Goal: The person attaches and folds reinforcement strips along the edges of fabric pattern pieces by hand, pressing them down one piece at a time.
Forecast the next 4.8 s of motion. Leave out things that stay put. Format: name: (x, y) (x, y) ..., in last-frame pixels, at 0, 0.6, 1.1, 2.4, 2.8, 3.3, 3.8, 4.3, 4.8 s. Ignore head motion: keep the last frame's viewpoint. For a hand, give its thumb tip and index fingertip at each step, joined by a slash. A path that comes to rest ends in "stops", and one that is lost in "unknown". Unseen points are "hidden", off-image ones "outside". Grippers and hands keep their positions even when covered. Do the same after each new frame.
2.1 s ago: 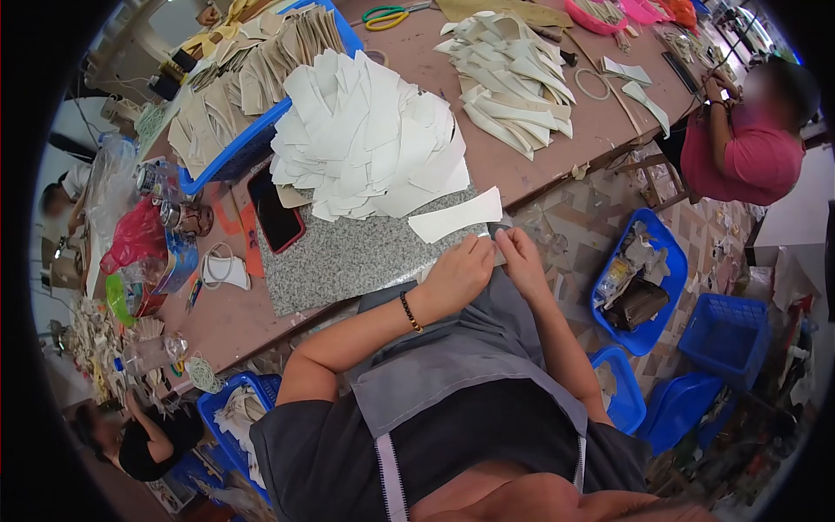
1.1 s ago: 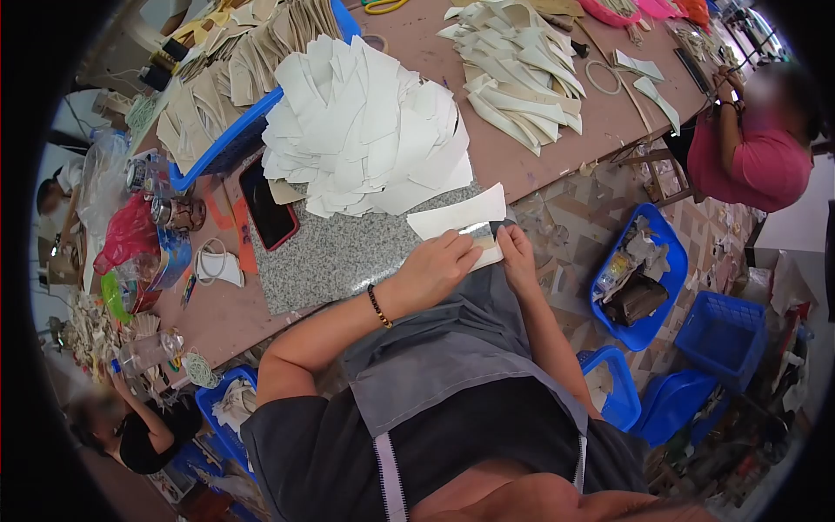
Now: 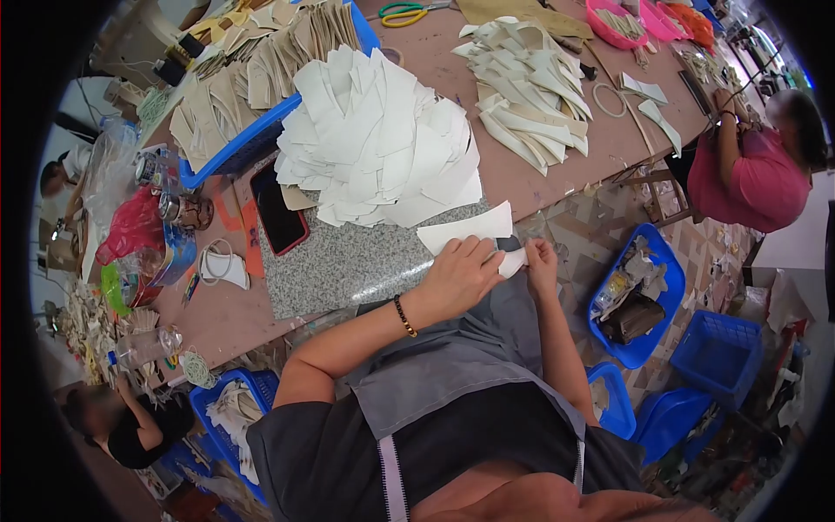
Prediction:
white curved fabric piece: (511, 262) (527, 162) stops
white curved fabric piece: (466, 228) (474, 238) (458, 272) (487, 272) (489, 271) (498, 268) (504, 262) (512, 259) (487, 286)
left hand: (495, 281)/(500, 256) (477, 248)/(471, 232) (496, 266)/(496, 256) (475, 286)/(490, 265) (470, 285)/(484, 264) (479, 277)/(492, 260) (482, 280)/(497, 264) (489, 295)/(499, 272) (494, 288)/(499, 274)
right hand: (531, 239)/(527, 245) (543, 187)/(551, 175) (509, 263)/(511, 252) (507, 245)/(504, 254) (510, 240)/(508, 248) (509, 236)/(507, 244) (515, 236)/(512, 244) (514, 267)/(515, 273) (507, 274)/(504, 271)

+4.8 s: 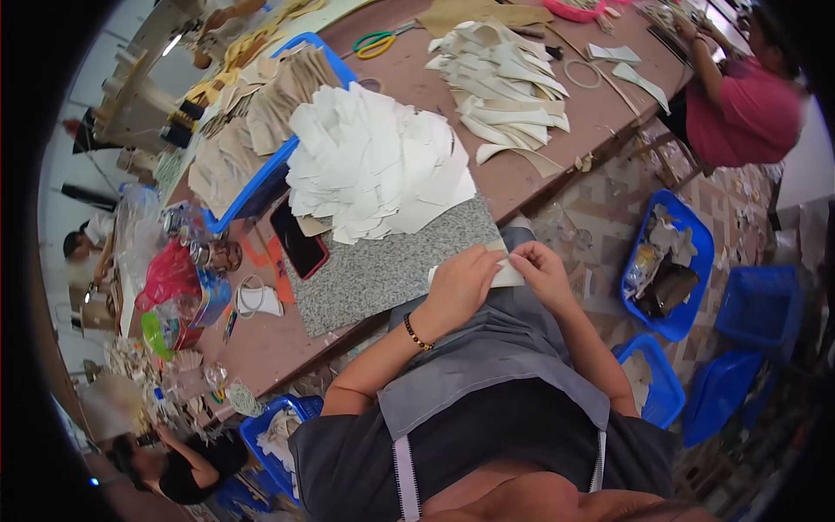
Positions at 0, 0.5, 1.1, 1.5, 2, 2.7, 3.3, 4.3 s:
white curved fabric piece: (496, 273) (494, 265) (498, 263) (497, 262) (491, 267) (507, 257) (528, 116) (529, 115)
white curved fabric piece: hidden hidden hidden hidden hidden hidden (439, 172) (460, 262)
left hand: (498, 271)/(500, 256) (497, 260)/(503, 248) (487, 274)/(507, 253) (481, 273)/(503, 253) (475, 273)/(498, 256) (488, 268)/(498, 251) (447, 190)/(446, 174) (503, 252)/(504, 243)
right hand: (512, 258)/(510, 256) (509, 247)/(508, 248) (507, 239)/(510, 252) (507, 234)/(506, 246) (507, 232)/(507, 244) (524, 228)/(523, 239) (553, 116)/(557, 110) (512, 244)/(511, 240)

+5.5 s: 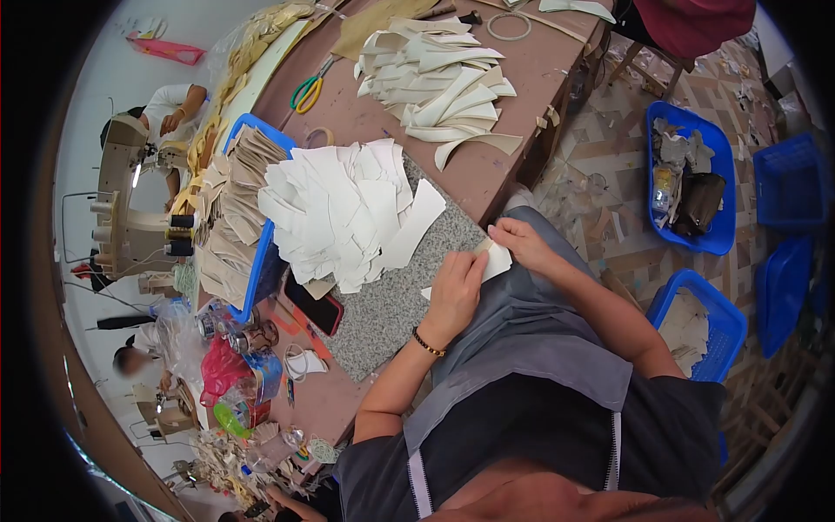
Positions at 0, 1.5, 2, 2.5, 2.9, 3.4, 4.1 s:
white curved fabric piece: (462, 100) (462, 100) (462, 100) (449, 100) (449, 98) (445, 94) (453, 100)
white curved fabric piece: (485, 266) (498, 247) (499, 245) (518, 229) (519, 229) (523, 233) (528, 263)
left hand: (474, 276)/(485, 254) (468, 272)/(482, 250) (476, 272)/(477, 252) (417, 109)/(407, 115) (420, 110)/(418, 115) (418, 104)/(423, 98) (527, 278)/(534, 250)
right hand: (487, 228)/(499, 245) (501, 214)/(511, 228) (507, 217)/(519, 231) (543, 212)/(549, 223) (546, 214)/(553, 226) (553, 220)/(558, 233) (524, 247)/(534, 243)

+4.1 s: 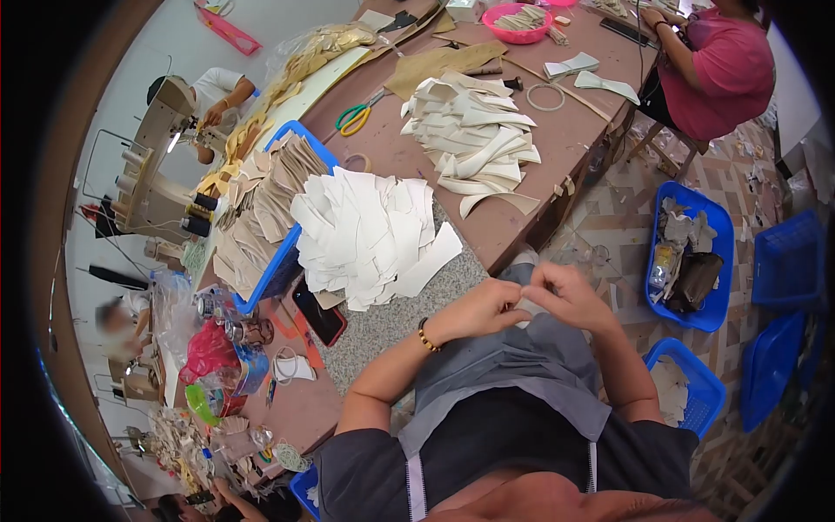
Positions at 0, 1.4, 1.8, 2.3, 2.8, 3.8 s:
white curved fabric piece: (527, 308) (484, 304) (488, 308) (497, 305) stops
left hand: (524, 322)/(534, 299) (489, 299)/(485, 291) (493, 305)/(496, 294) (483, 317)/(495, 297) (479, 319)/(494, 298) (476, 313)/(491, 294)
right hand: (526, 292)/(535, 291) (505, 292)/(507, 297) (506, 289)/(511, 297) (496, 281)/(507, 292) (496, 279)/(502, 297) (504, 273)/(510, 289)

